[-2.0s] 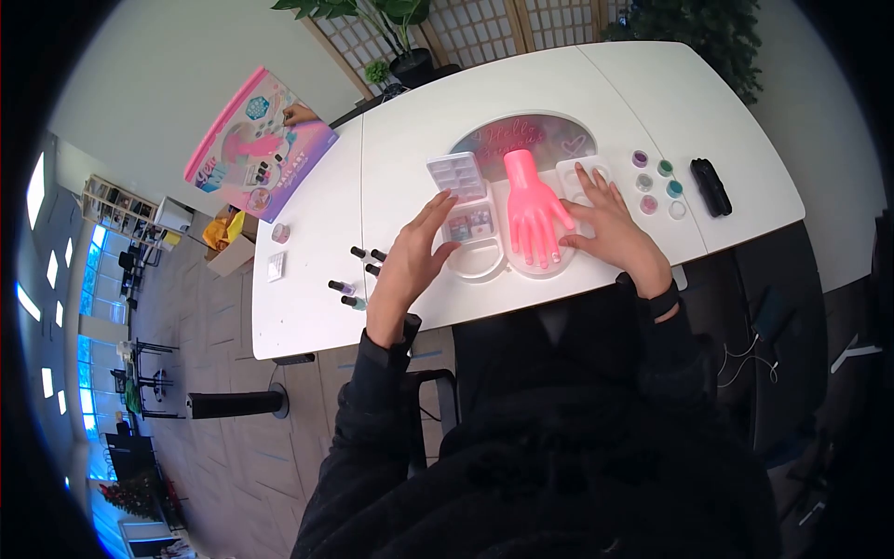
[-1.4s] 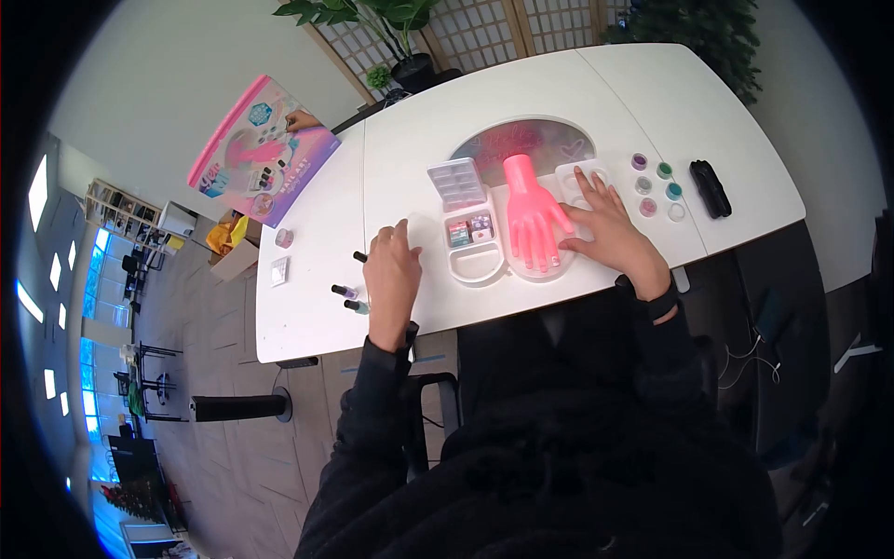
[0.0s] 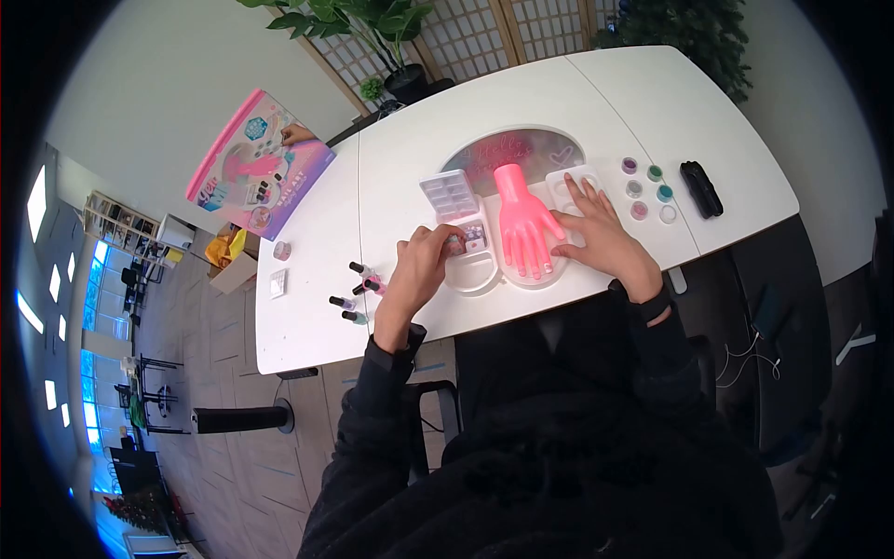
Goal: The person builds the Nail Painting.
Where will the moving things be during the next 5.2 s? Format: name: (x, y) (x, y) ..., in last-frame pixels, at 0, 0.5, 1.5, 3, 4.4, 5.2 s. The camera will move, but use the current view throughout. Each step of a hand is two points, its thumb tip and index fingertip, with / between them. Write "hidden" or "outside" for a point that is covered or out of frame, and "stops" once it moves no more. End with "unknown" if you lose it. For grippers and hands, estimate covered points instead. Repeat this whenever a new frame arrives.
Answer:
clear plastic compartment cover: hidden hidden hidden hidden (458, 241) (411, 230)
left hand: (450, 242)/(457, 231) (454, 251)/(457, 237) (454, 247)/(461, 238) (424, 259)/(411, 239) (451, 259)/(443, 208) (413, 248)/(396, 217)

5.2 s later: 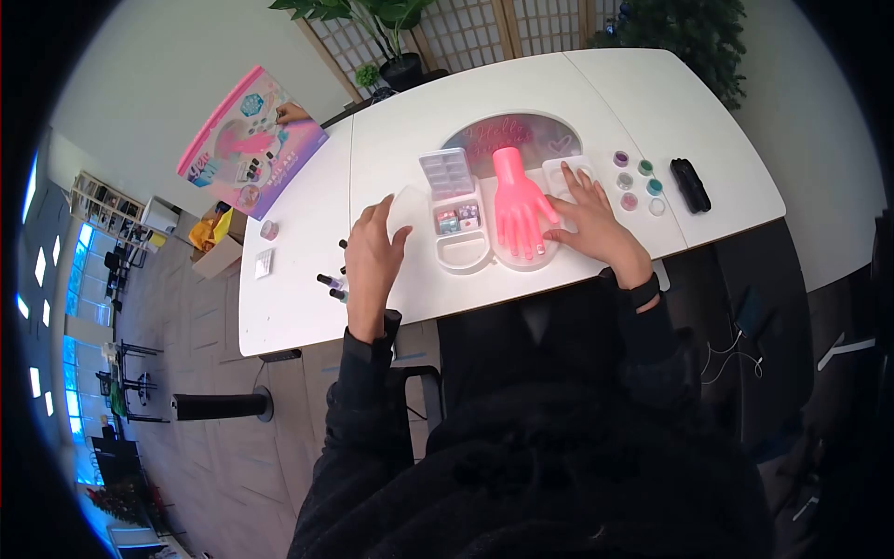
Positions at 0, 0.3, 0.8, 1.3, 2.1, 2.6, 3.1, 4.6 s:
clear plastic compartment cover: (408, 207) (413, 225) hidden hidden (401, 223) hidden hidden (466, 216)
left hand: (407, 226)/(392, 194) (406, 238)/(397, 217) (451, 233)/(449, 214) (442, 230)/(451, 218) (440, 228)/(447, 218) (443, 220)/(454, 212) (449, 220)/(455, 210) (456, 226)/(468, 190)

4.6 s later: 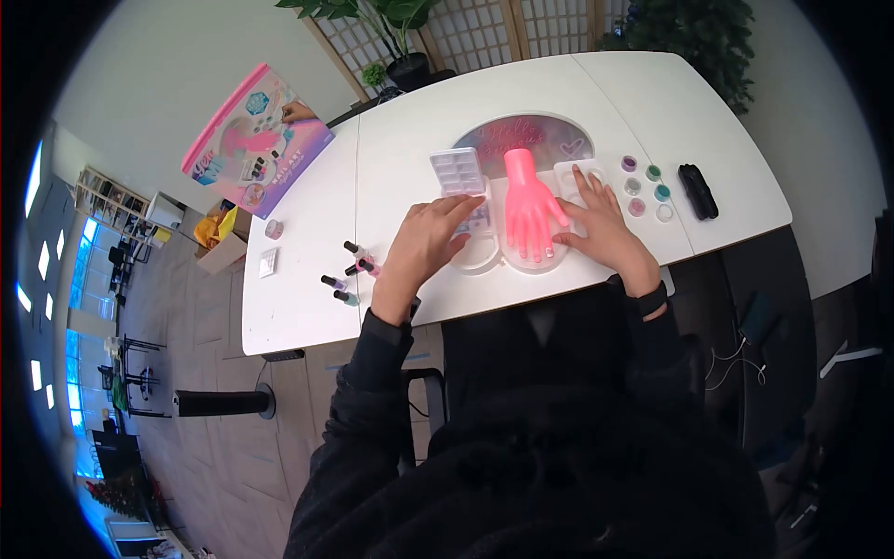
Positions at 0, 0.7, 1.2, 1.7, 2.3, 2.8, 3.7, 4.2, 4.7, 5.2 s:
purple nail polish bottle: (334, 282) (334, 282) (334, 282) (314, 259) (438, 238) (453, 243) stops
light pink nail polish bottle: (353, 270) (353, 270) (353, 270) (353, 270) (353, 270) (353, 270) (361, 270) (342, 241) (398, 257) (396, 258)
left hand: (463, 229)/(476, 193) (430, 215)/(428, 186) (317, 262)/(308, 249) (313, 256)/(310, 244) (437, 231)/(435, 217) (460, 247)/(456, 227) (359, 277)/(351, 268) (341, 237)/(335, 227) (403, 257)/(394, 241) (346, 290)/(341, 280)

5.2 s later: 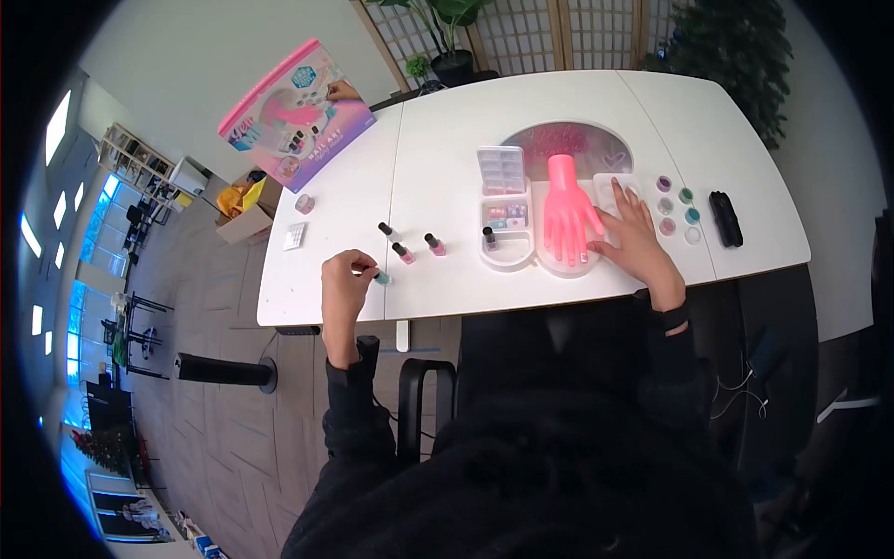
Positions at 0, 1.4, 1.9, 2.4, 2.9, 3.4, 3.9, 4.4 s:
teal nail polish bottle: (376, 275) hidden (520, 234) stops
pale glitter nail polish bottle: (390, 232) (390, 232) (390, 232) (395, 209) (518, 229) (519, 233) hidden hidden
left hand: (374, 270)/(371, 260) (514, 241)/(535, 206) (400, 229)/(402, 213) (392, 210)/(391, 197) (516, 229)/(526, 213) (515, 235)/(525, 224) (515, 241)/(530, 224) (516, 243)/(533, 210)

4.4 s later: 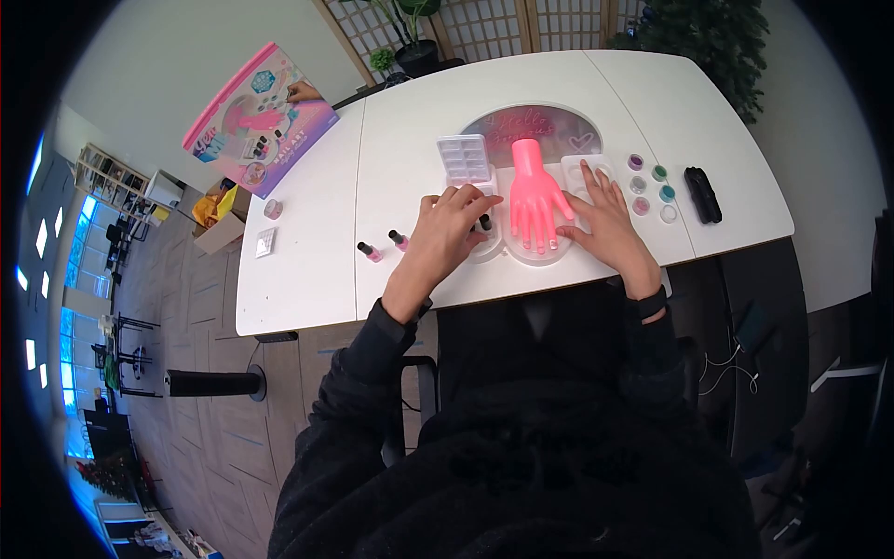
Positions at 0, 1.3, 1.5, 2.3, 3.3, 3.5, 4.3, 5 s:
light pink nail polish bottle: (400, 240) (400, 240) (400, 240) (404, 224) (478, 236) (478, 243) hidden hidden
bright pink nail polish bottle: (369, 252) (462, 241) (462, 243) (461, 241) hidden hidden hidden hidden
left hand: (482, 234)/(497, 199) (458, 243)/(460, 229) (462, 244)/(465, 233) (403, 220)/(400, 204) (482, 240)/(481, 227) (476, 228)/(476, 214) (549, 216)/(553, 188) (544, 210)/(548, 190)

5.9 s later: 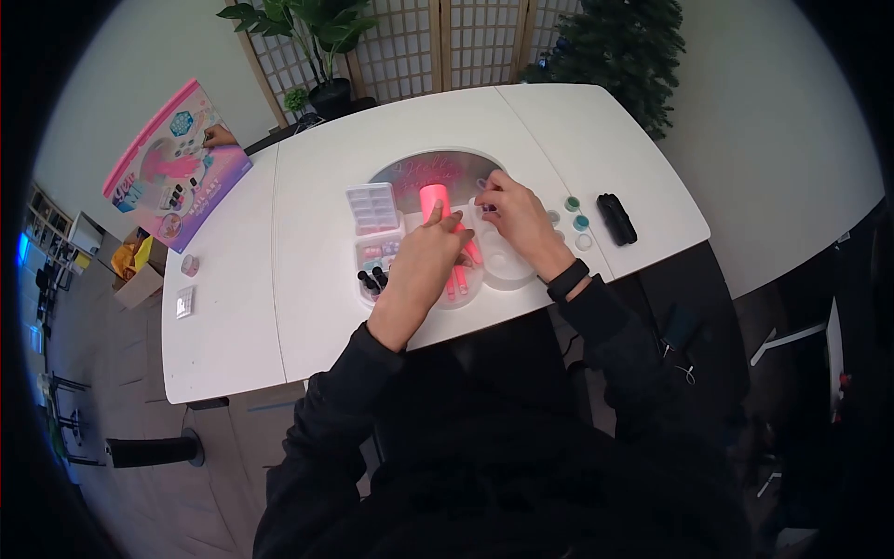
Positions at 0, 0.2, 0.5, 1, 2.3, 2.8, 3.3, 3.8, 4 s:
green glitter jar: (571, 204) (571, 204) (571, 204) (571, 204) (511, 208) stops
right hand: (491, 208)/(481, 198) (491, 210)/(486, 193) (496, 204)/(482, 197) (487, 209)/(487, 201) (512, 212)/(509, 197) (521, 215)/(516, 199) (568, 229)/(561, 208) (563, 215)/(557, 195) (547, 217)/(545, 206)

